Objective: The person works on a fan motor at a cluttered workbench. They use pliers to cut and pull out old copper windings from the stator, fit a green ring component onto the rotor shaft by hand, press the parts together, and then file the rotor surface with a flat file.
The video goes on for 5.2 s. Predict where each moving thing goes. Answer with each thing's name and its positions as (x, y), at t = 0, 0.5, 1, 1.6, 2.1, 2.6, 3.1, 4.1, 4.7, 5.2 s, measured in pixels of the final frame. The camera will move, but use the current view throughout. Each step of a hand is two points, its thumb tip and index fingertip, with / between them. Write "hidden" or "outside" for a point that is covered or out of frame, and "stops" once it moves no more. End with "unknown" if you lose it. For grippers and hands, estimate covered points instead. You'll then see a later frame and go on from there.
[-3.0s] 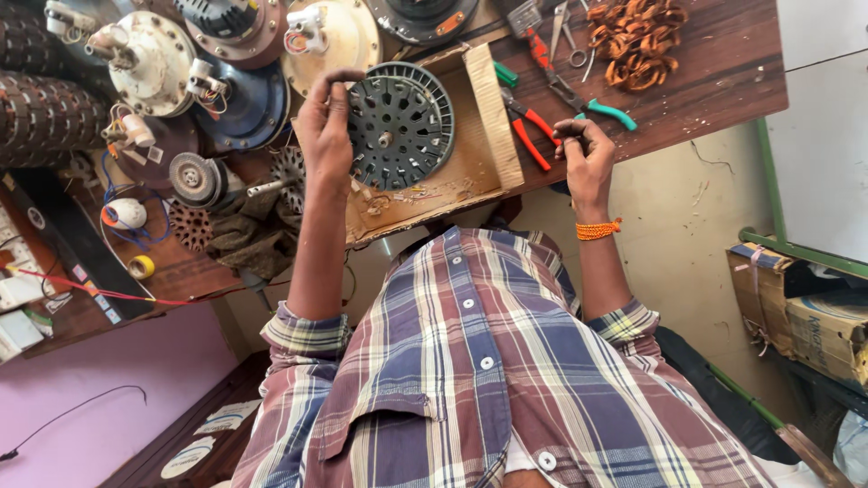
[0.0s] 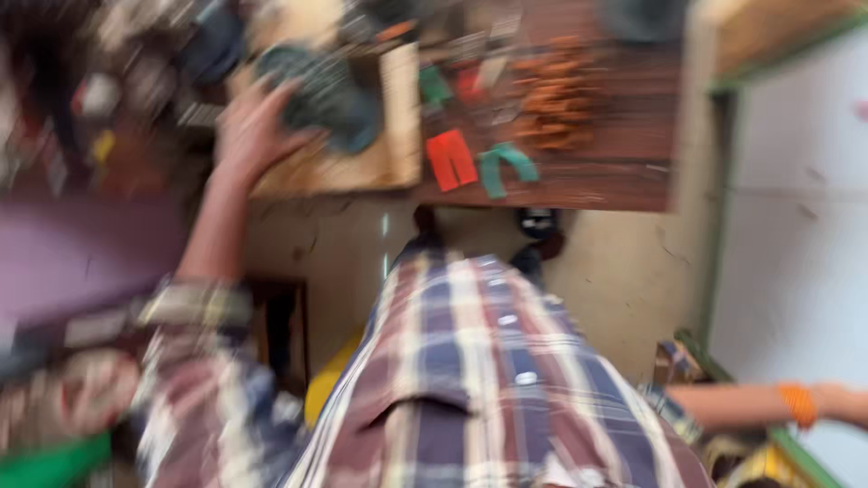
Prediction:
flat metal file: hidden (417, 206) (359, 184) (456, 172) (432, 151) (380, 142) (373, 134) (423, 131) (409, 140) (409, 141)
slotted motor core with green ring: (317, 98) (290, 96) (290, 96) (315, 104) (309, 102) (300, 105) (301, 108) (315, 108) stops
left hand: (315, 139)/(290, 86) (351, 198)/(378, 182) (320, 190)/(328, 162) (344, 169)/(333, 75) (330, 169)/(315, 67) (315, 173)/(304, 76) (325, 177)/(305, 78) (341, 170)/(326, 76) unknown

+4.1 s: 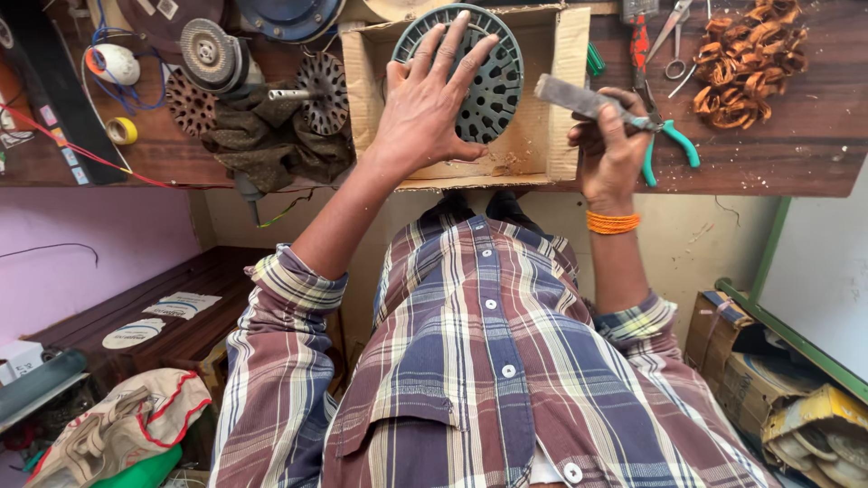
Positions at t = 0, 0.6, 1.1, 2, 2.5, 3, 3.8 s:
flat metal file: (594, 106) (575, 118) (577, 120) (579, 115) (575, 140) (572, 138) (584, 40)
right hand: (609, 105)/(608, 91) (586, 124)/(590, 111) (589, 127)/(592, 114) (586, 118)/(592, 104) (587, 141)/(589, 129) (576, 143)/(587, 131) (600, 30)/(595, 18)

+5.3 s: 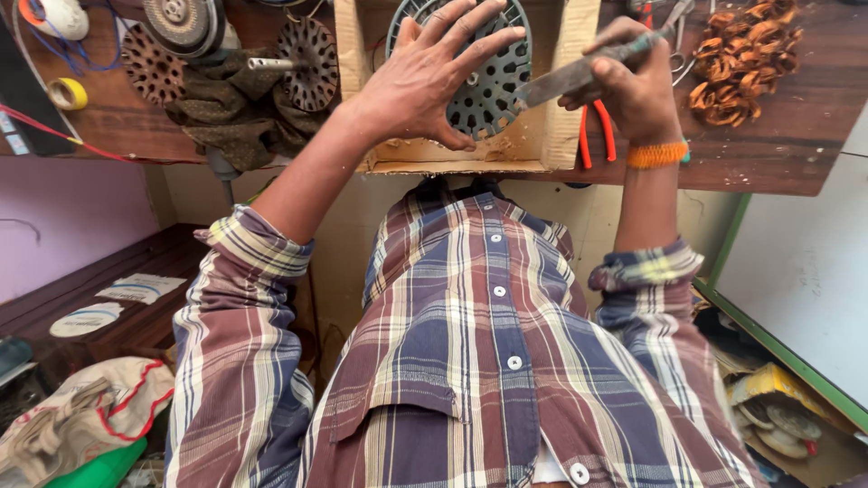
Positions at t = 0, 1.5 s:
flat metal file: (586, 73) (597, 101)
left hand: (465, 151)/(518, 33) (451, 152)/(527, 48)
right hand: (599, 65)/(594, 53) (609, 91)/(604, 80)

